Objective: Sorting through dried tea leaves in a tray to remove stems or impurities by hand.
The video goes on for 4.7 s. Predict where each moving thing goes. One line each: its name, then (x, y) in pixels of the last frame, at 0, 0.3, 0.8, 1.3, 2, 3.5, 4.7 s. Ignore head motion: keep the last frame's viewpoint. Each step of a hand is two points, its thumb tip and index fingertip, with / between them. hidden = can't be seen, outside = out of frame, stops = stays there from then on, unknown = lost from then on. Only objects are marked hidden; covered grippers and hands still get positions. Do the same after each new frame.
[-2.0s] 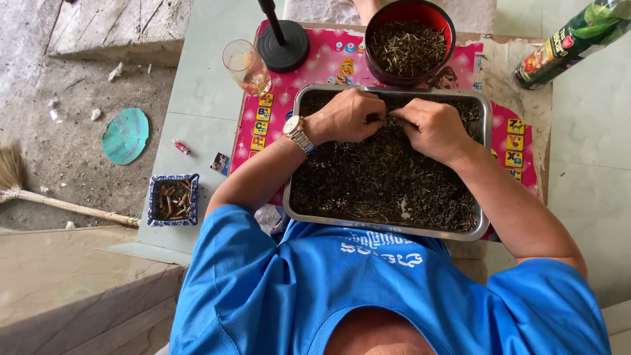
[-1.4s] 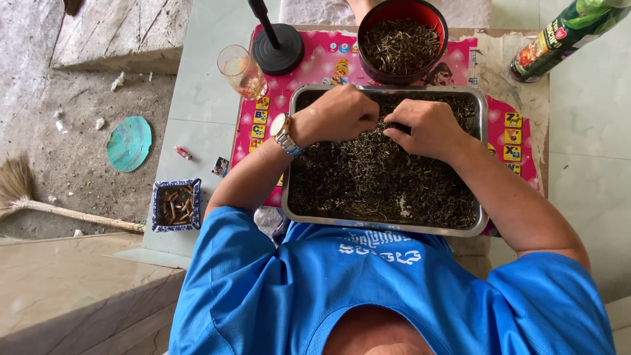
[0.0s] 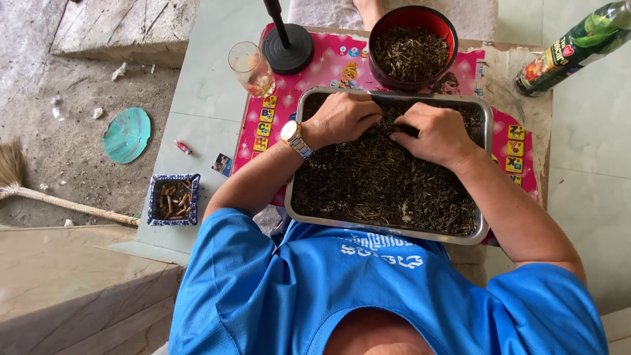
pile of dried tea leaves: (386, 172) (389, 171) (391, 167) (385, 174) (398, 192) (385, 161) (387, 169)
left hand: (378, 117)/(375, 117) (380, 124)/(374, 125) (390, 43)/(387, 57) (365, 135)/(367, 123) (505, 85)/(484, 98) (333, 200)/(352, 148) (372, 138)/(369, 135)
right hand: (395, 133)/(397, 125) (401, 128)/(401, 124) (402, 125)/(398, 118) (413, 86)/(417, 104) (258, 198)/(269, 194) (403, 211)/(395, 151) (396, 133)/(401, 137)

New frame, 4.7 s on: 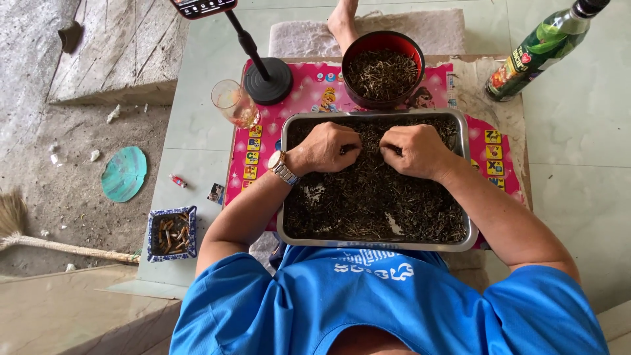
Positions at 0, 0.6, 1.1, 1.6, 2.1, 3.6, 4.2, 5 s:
left hand: (359, 154)/(355, 151) (358, 154)/(352, 149) (354, 137)/(354, 135) (380, 44)/(380, 54) (355, 156)/(355, 147) (352, 150)/(349, 141) (353, 149)/(352, 141) (361, 125)/(354, 124)
right hand: (381, 148)/(386, 151) (382, 146)/(388, 153) (380, 110)/(375, 94) (397, 133)/(394, 127) (383, 151)/(382, 148) (390, 129)/(395, 136) (385, 143)/(385, 132) (377, 146)/(383, 144)

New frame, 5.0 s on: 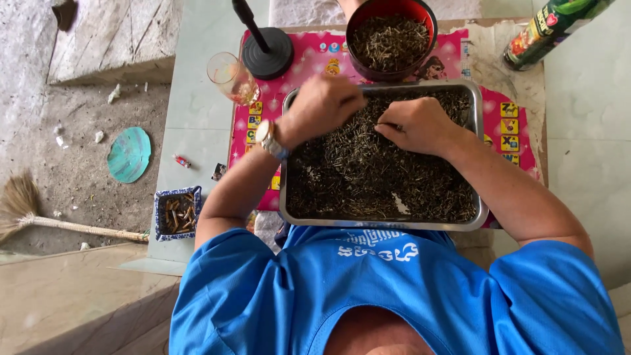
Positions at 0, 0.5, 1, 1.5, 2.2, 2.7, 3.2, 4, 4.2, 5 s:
pile of dried tea leaves: (382, 163) (381, 165) (386, 177) (387, 170) (379, 171) (383, 164) (380, 166) (381, 168) stops
left hand: (361, 104)/(354, 103) (356, 52)/(359, 65) (337, 133)/(338, 126) (356, 110)/(361, 108) (365, 127)/(363, 126) (395, 27)/(392, 24) (345, 121)/(354, 109) (355, 114)/(351, 122) (368, 89)/(359, 96) (344, 124)/(347, 119)
right hand: (379, 126)/(386, 124) (388, 118)/(388, 118) (417, 112)/(414, 97) (403, 120)/(398, 104) (383, 123)/(384, 119) (389, 118)/(387, 116) (393, 67)/(391, 44) (384, 136)/(386, 124) (385, 133)/(388, 127) (406, 40)/(408, 27)

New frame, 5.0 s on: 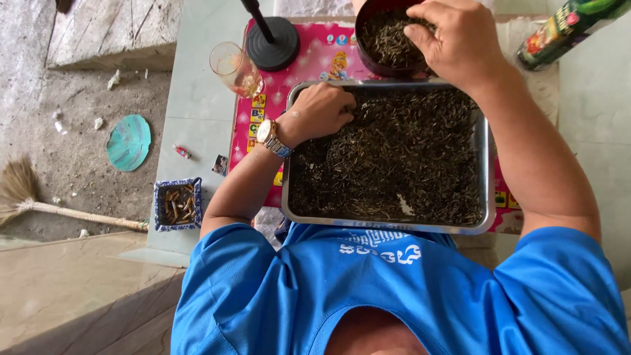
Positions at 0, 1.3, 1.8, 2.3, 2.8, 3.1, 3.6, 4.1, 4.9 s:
left hand: (344, 115)/(347, 111) (373, 127)/(370, 126) (368, 133)/(364, 131) (357, 127)/(349, 130) (398, 38)/(394, 40) (361, 122)/(360, 115) (360, 128)/(354, 126) (360, 122)/(355, 127) (337, 132)/(335, 113)
right hand: (407, 26)/(410, 13) (388, 118)/(389, 118) (395, 106)/(407, 112) (407, 40)/(408, 33) (389, 133)/(391, 127) (389, 126)/(393, 122) (388, 130)/(388, 127) (391, 126)/(388, 126) (418, 53)/(406, 47)

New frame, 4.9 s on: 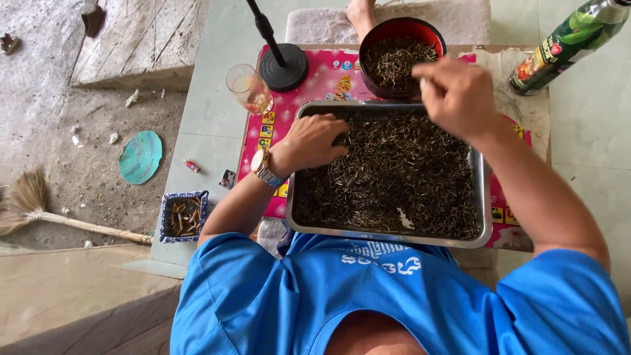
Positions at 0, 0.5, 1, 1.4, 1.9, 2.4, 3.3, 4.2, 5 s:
left hand: (344, 150)/(343, 132) (364, 154)/(371, 149) (366, 148)/(361, 148) (367, 137)/(357, 140) (366, 121)/(364, 123) (370, 155)/(370, 156) (377, 134)/(380, 129) (365, 153)/(366, 145) (347, 146)/(371, 137)
right hand: (424, 80)/(413, 74) (386, 167)/(387, 141) (392, 148)/(397, 144) (390, 158)/(390, 140) (392, 146)/(395, 142) (389, 149)/(389, 146) (389, 148)/(391, 141) (383, 164)/(385, 144) (382, 170)/(386, 152)

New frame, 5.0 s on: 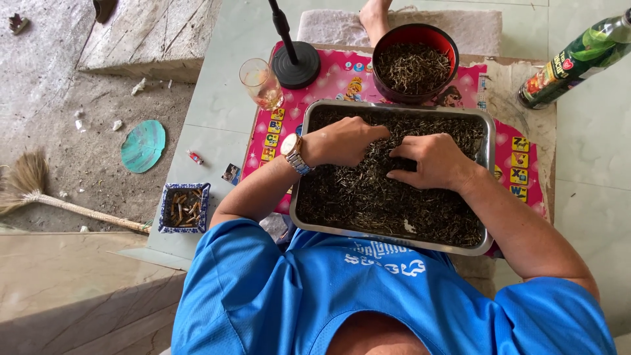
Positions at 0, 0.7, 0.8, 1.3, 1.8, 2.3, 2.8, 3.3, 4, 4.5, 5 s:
pile of dried tea leaves: (391, 182) (391, 182) (392, 183) (392, 183) (394, 181) (394, 184) (385, 192) (395, 185) (396, 183) (398, 180) (403, 176)
left hand: (358, 147)/(382, 140) (366, 155)/(364, 147) (367, 168)/(364, 160) (378, 159)/(379, 153) (377, 158)/(377, 154) (383, 155)/(378, 148) (373, 165)/(370, 157) (378, 166)/(377, 160) (375, 168)/(379, 165) (371, 148)/(369, 154) (424, 51)/(428, 51)
right hand: (390, 173)/(395, 156) (392, 166)/(398, 147) (388, 167)/(395, 150) (403, 157)/(404, 153) (401, 158)/(403, 154) (401, 153)/(403, 151) (397, 143)/(397, 142) (415, 106)/(414, 90) (399, 186)/(402, 169) (409, 169)/(411, 167) (438, 76)/(438, 74)

